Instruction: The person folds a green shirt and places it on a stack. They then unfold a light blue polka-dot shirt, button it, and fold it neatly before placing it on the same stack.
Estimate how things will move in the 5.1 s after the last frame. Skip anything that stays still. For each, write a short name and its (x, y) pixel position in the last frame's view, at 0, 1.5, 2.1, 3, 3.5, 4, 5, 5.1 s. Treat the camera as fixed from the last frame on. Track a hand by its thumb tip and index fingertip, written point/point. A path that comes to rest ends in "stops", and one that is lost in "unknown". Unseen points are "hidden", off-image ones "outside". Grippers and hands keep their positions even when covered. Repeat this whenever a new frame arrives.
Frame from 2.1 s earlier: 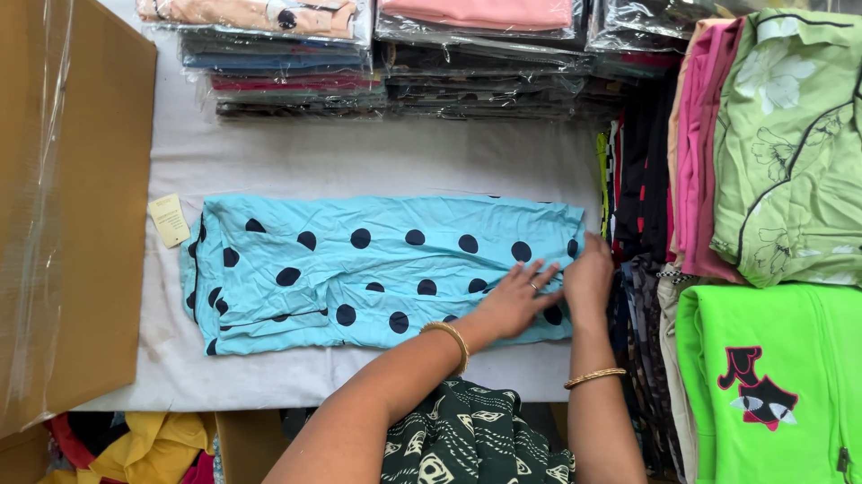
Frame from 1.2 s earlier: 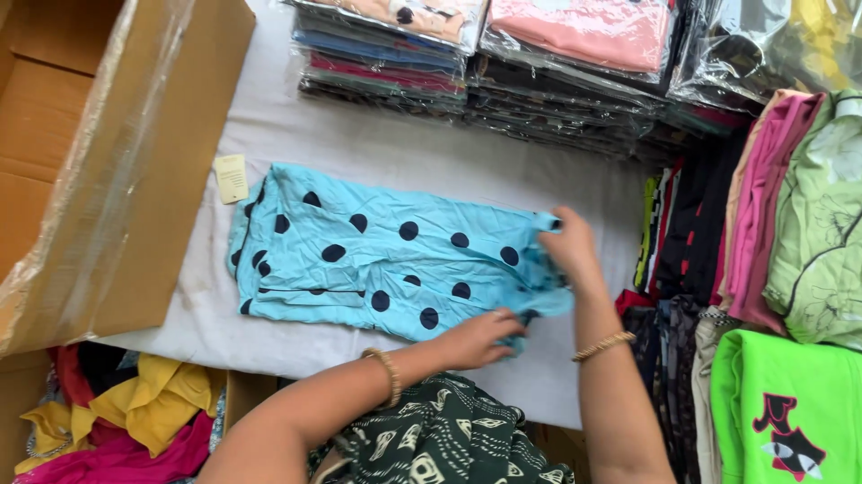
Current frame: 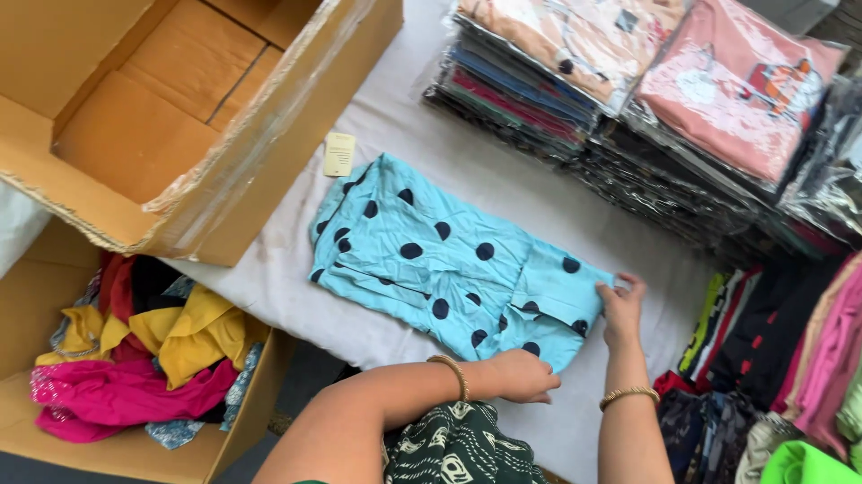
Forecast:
light blue polka-dot shirt: (451, 266) (405, 204) (579, 242) (517, 318) (511, 314) (510, 306) stops
left hand: (545, 400)/(541, 385) (316, 233)/(312, 212) (500, 174)/(512, 170) (422, 318)/(437, 314) (498, 237)/(479, 251) (466, 206)/(476, 218) (488, 230)/(487, 229) (476, 226)/(473, 224)
right hand: (592, 282)/(606, 272) (489, 200)/(489, 185) (669, 265)/(674, 253) (567, 404)/(565, 381) (577, 362)/(583, 353) (519, 349)/(538, 323) (590, 353)/(591, 344) (594, 352)/(596, 344)

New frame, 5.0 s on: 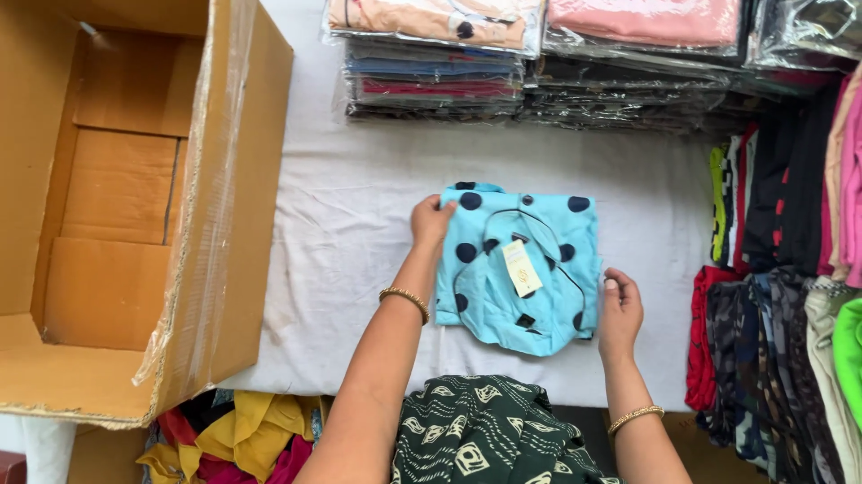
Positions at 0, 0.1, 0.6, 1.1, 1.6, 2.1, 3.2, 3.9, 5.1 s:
light blue polka-dot shirt: (517, 269) (515, 265) (515, 264) (515, 265) (513, 263) (509, 267) (514, 262) (481, 230) (519, 225)
left hand: (460, 205)/(460, 204) (448, 207)/(444, 206) (464, 233)/(455, 191) (450, 276)/(434, 242) (465, 257)/(460, 222) (470, 240)/(459, 204) (460, 305)/(453, 294) (426, 302)/(440, 294) (414, 270)/(396, 263)
right hand: (607, 281)/(605, 271) (611, 278)/(610, 269) (601, 251)/(602, 244) (577, 265)/(580, 263) (584, 252)/(592, 236) (550, 241)/(566, 214) (569, 312)/(578, 304) (465, 161)/(465, 154) (658, 221)/(651, 220)

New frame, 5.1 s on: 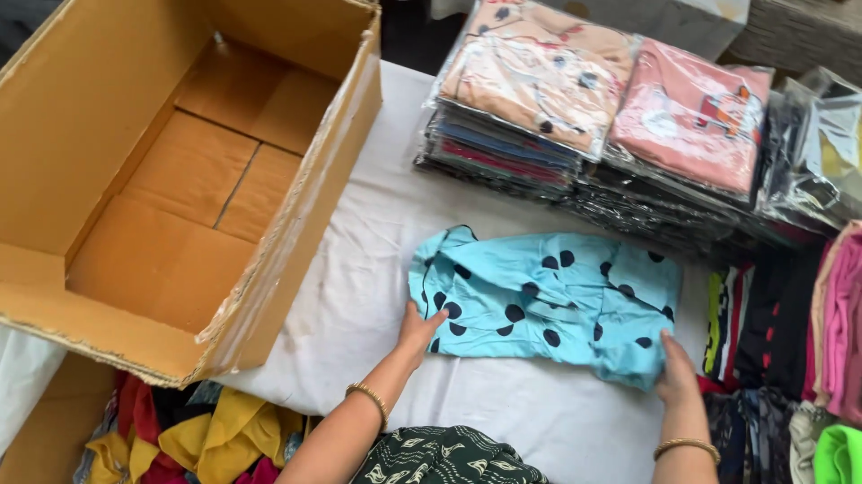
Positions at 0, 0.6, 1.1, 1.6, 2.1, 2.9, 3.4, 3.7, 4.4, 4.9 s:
light blue polka-dot shirt: (545, 300) (519, 311) (528, 314) (540, 321) (542, 335) (539, 329) (532, 346) (521, 339) (540, 312) (538, 307)
left hand: (445, 313)/(427, 302) (387, 301)/(360, 278) (385, 323)/(382, 289) (446, 335)/(456, 329) (465, 309)/(457, 281) (453, 328)/(448, 326) (448, 349)/(437, 327) (489, 269)/(489, 239) (444, 236)/(443, 210) (481, 206)/(474, 177)
right hand: (666, 329)/(658, 328) (614, 386)/(639, 373) (678, 405)/(691, 409) (584, 402)/(586, 376) (548, 416)/(552, 391) (527, 413)/(520, 401) (567, 397)/(568, 376) (609, 347)/(620, 320) (616, 294)/(623, 278) (663, 262)/(673, 251)

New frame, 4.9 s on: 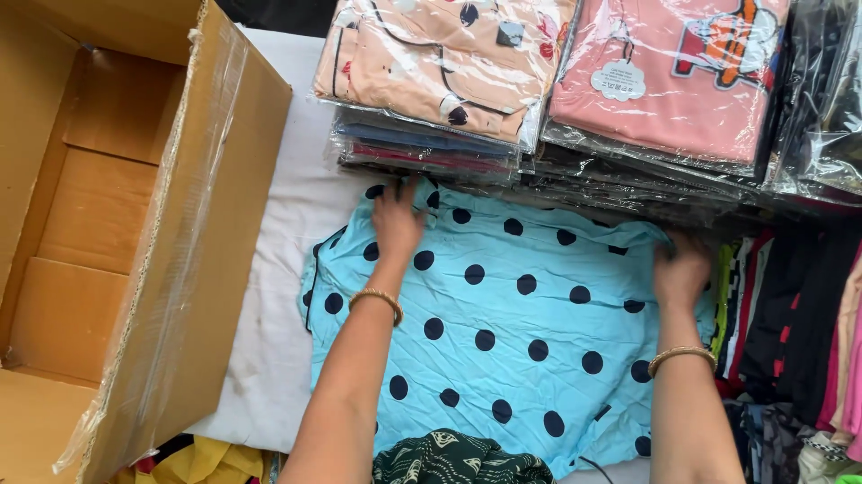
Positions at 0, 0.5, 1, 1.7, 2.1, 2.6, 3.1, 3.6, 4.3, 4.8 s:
light blue polka-dot shirt: (505, 323) (509, 359) (503, 363) (495, 364) (493, 354) (495, 347) (497, 342) (499, 346) (496, 354) (486, 360)
left hand: (425, 212)/(410, 178) (347, 325)/(355, 296) (390, 252)/(367, 247) (365, 250)/(363, 219) (354, 251)/(362, 228) (366, 237)/(355, 208) (383, 247)/(373, 212) (355, 213)/(355, 202) (312, 289)/(297, 273) (358, 283)/(361, 263)
right hand: (662, 245)/(675, 230) (693, 382)/(693, 372) (578, 370)/(592, 341) (546, 328)/(557, 298) (677, 311)/(684, 289) (675, 292)/(687, 281) (617, 292)/(642, 266) (657, 292)/(683, 271) (536, 363)/(554, 334) (372, 369)/(380, 335)

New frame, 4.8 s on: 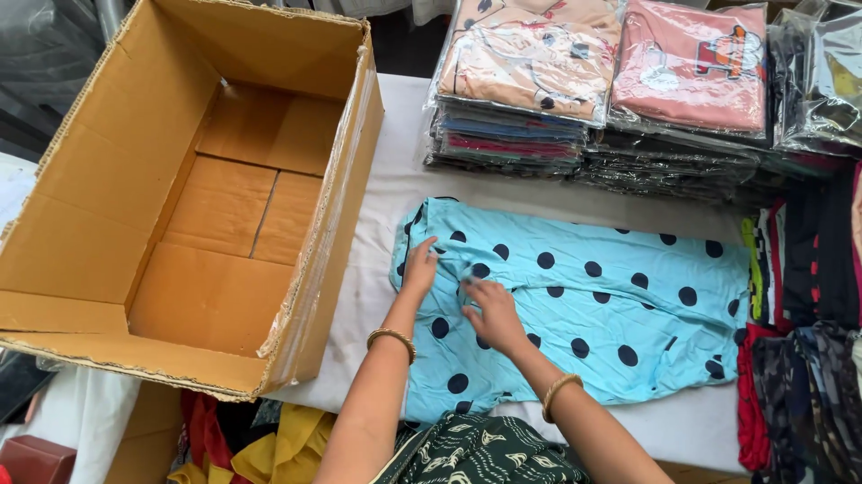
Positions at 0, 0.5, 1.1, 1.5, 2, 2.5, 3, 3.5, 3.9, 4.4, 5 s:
light blue polka-dot shirt: (559, 302) (558, 306) (566, 311) (579, 308) (585, 281) (590, 280) (581, 276) (569, 279) (561, 264) (554, 262) (549, 254)
left hand: (435, 253)/(437, 237) (471, 302)/(472, 274) (416, 364)/(392, 341) (423, 405)/(414, 391) (438, 254)/(440, 246) (440, 246)/(420, 229) (424, 304)/(411, 287) (417, 291)/(411, 273) (426, 220)/(427, 196) (442, 204)/(441, 187) (451, 208)/(452, 190)
right hand: (464, 313)/(468, 284) (518, 338)/(511, 313) (719, 420)/(713, 393) (723, 413)/(724, 400) (726, 296)/(732, 287) (725, 294)/(739, 280) (543, 308)/(540, 284) (535, 230)/(539, 228) (527, 256)/(536, 240) (535, 239)/(543, 228) (532, 230)/(531, 214)

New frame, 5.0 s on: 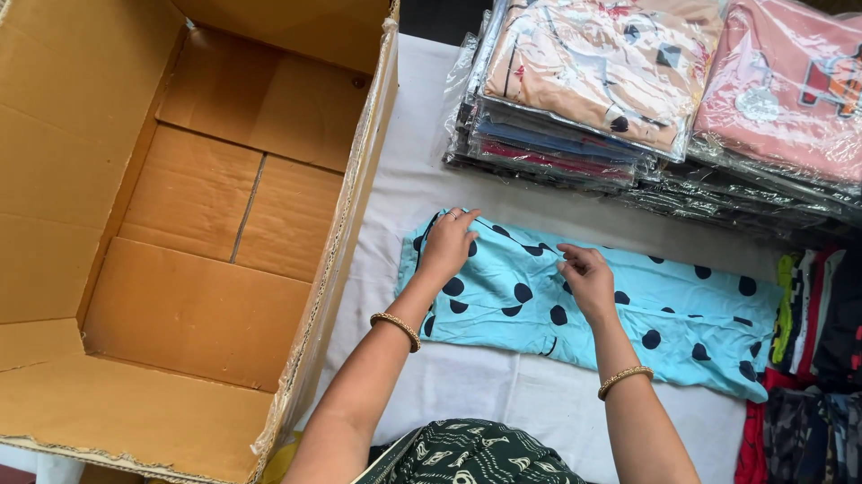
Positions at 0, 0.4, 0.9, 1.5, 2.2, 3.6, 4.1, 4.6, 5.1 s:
light blue polka-dot shirt: (582, 301) (586, 302) (588, 303) (589, 304) (573, 297) (594, 307) (590, 310) (567, 305) (559, 306)
left hand: (475, 234)/(479, 213) (468, 233)/(473, 216) (472, 218)/(470, 206) (488, 261)/(484, 227) (411, 294)/(375, 278) (531, 313)/(516, 276) (532, 317)/(520, 277) (625, 380)/(631, 349) (647, 401)/(644, 370)
right hand: (561, 264)/(562, 245) (536, 261)/(537, 239) (554, 247)/(562, 236) (502, 271)/(510, 239) (716, 379)/(742, 386) (731, 337)/(779, 333) (700, 335)/(715, 313) (727, 346)/(738, 326) (716, 291)/(703, 290)

